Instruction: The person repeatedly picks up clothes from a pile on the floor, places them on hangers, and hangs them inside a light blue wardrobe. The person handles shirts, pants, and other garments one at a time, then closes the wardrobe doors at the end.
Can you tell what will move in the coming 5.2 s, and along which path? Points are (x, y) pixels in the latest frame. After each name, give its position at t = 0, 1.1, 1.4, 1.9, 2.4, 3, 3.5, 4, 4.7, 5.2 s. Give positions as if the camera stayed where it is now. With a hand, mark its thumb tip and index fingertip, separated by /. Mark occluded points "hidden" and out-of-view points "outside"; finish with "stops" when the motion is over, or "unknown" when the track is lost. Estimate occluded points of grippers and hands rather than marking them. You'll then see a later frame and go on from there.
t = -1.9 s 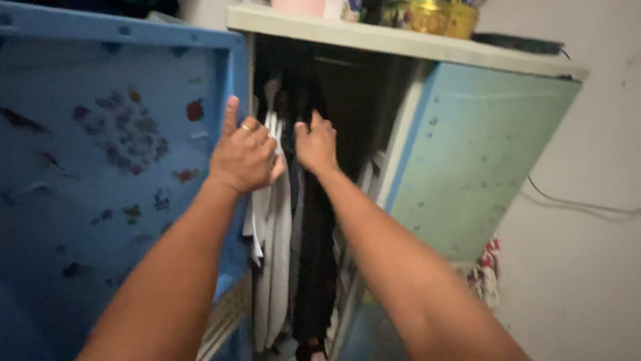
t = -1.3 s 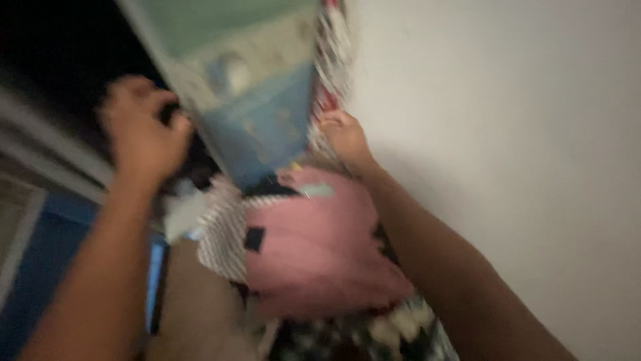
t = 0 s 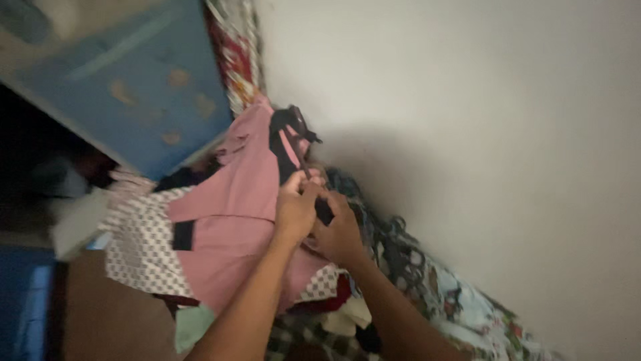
white patterned strap dress on hanger: (140, 246) (140, 246) (140, 246) (140, 246) (140, 246) (140, 246) (140, 246) (140, 246) (236, 234) (222, 237)

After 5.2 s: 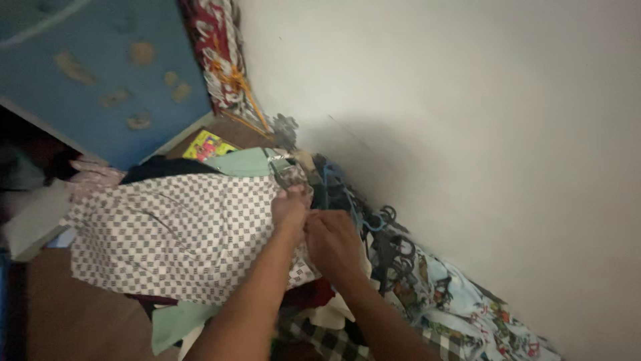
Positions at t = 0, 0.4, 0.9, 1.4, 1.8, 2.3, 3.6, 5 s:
white patterned strap dress on hanger: (190, 236) (61, 257) hidden hidden hidden outside hidden hidden
black strap dress on blue hanger: (165, 166) (165, 166) (165, 166) (165, 166) (165, 166) (165, 166) (165, 166) (211, 238)
left hand: (296, 189)/(303, 189) (239, 124)/(260, 128) outside unknown
right hand: (310, 228)/(309, 223) (299, 188)/(291, 186) unknown

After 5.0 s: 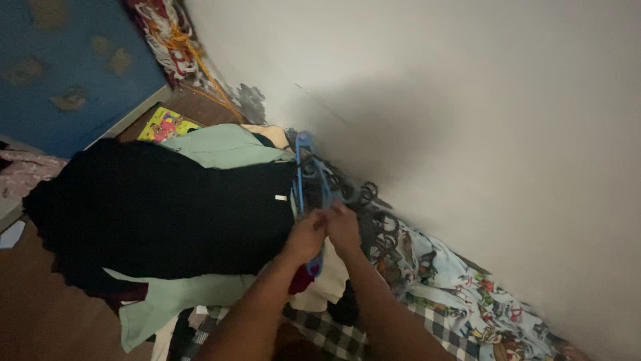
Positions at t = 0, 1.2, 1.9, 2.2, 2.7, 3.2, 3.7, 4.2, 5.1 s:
mint green button shirt on hanger: (185, 296) (185, 296) (185, 296) (185, 296) (185, 296) (185, 296) (185, 296) (185, 296) (206, 219)

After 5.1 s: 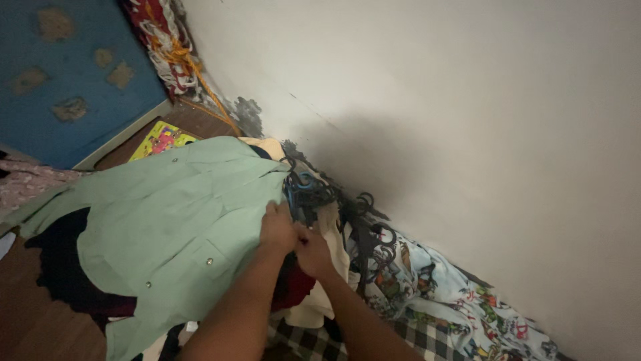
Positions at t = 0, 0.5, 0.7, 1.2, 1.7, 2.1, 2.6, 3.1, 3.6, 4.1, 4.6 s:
mint green button shirt on hanger: (185, 231) (176, 232) (170, 233) (172, 238) (165, 234) (54, 227) hidden hidden hidden hidden hidden
left hand: (297, 230)/(283, 204) (288, 228)/(276, 214) (284, 229)/(271, 223) (282, 229)/(268, 228) (274, 233)/(271, 231) (177, 224)/(177, 215) outside unknown
right hand: (293, 237)/(292, 231) (278, 239)/(285, 236) (272, 239)/(276, 234) (282, 229)/(285, 226) (267, 226)/(271, 225) (138, 233)/(165, 201) outside unknown

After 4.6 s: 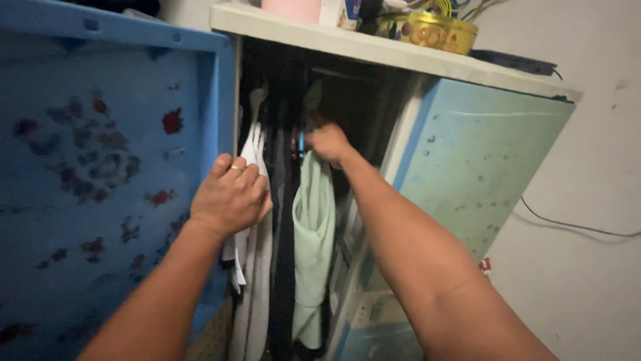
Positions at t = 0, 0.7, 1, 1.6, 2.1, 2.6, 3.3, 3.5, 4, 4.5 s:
mint green button shirt on hanger: (314, 241) (340, 183) stops
black printed T-shirt on hanger: hidden outside outside outside outside outside (344, 297) (334, 271) (339, 253) (355, 227)
right hand: (305, 143)/(303, 122) outside outside outside outside outside (387, 158)/(392, 164) (375, 122)/(380, 129) (353, 117)/(355, 120) (348, 140)/(350, 132)

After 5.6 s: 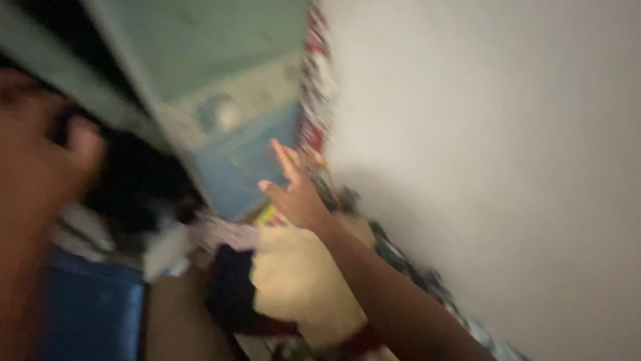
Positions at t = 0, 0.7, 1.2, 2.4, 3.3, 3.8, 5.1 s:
pale yellow top on hanger: (301, 286) (335, 276) (332, 280) hidden outside outside hidden
left hand: (128, 133)/(102, 108) (395, 302)/(382, 296) (380, 283)/(378, 280) (96, 26)/(99, 55) outside outside (363, 271)/(361, 254)
right hand: (263, 186)/(276, 141) (388, 316)/(388, 322) (379, 295)/(380, 290) (159, 159)/(95, 24) outside outside (383, 278)/(386, 271)

